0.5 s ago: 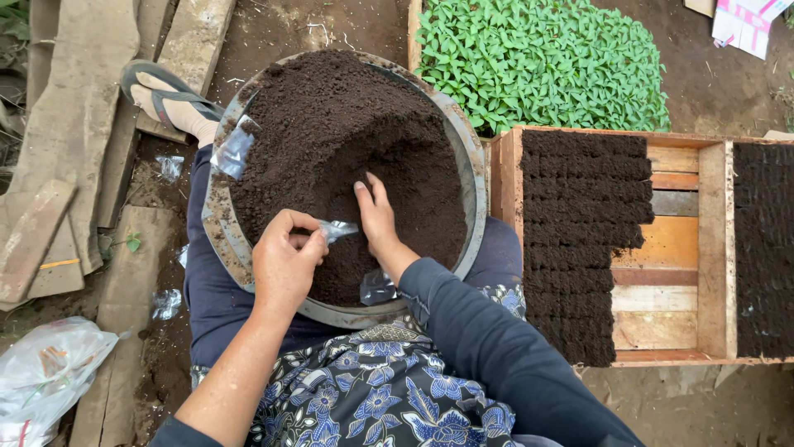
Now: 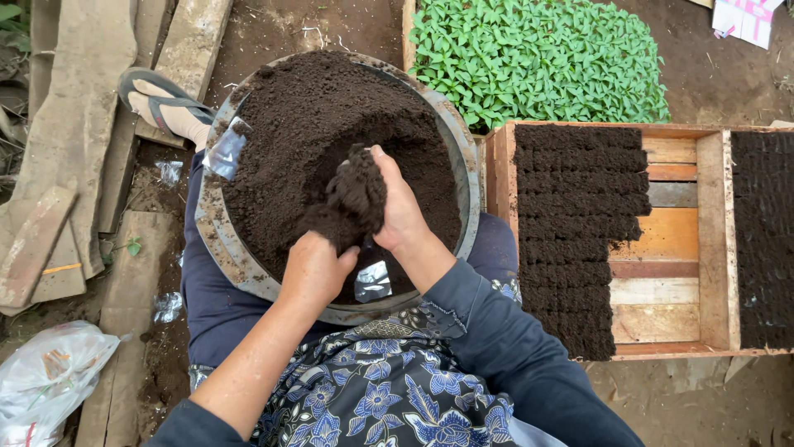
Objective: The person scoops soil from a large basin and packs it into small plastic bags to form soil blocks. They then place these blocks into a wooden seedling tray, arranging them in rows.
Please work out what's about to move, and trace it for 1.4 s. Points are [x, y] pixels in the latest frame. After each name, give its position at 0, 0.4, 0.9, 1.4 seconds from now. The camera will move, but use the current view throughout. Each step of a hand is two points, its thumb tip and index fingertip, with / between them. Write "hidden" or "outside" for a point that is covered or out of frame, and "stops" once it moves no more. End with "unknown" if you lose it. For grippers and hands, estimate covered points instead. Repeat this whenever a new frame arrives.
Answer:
small clear plastic soil bag: [330, 228] [348, 230] [320, 230] [301, 229]
left hand: [353, 246]/[344, 243] [367, 236]/[357, 229] [290, 224]/[308, 210] [256, 219]/[296, 203]
right hand: [371, 150]/[349, 154] [373, 239]/[365, 215] [351, 229]/[351, 191] [328, 225]/[325, 192]

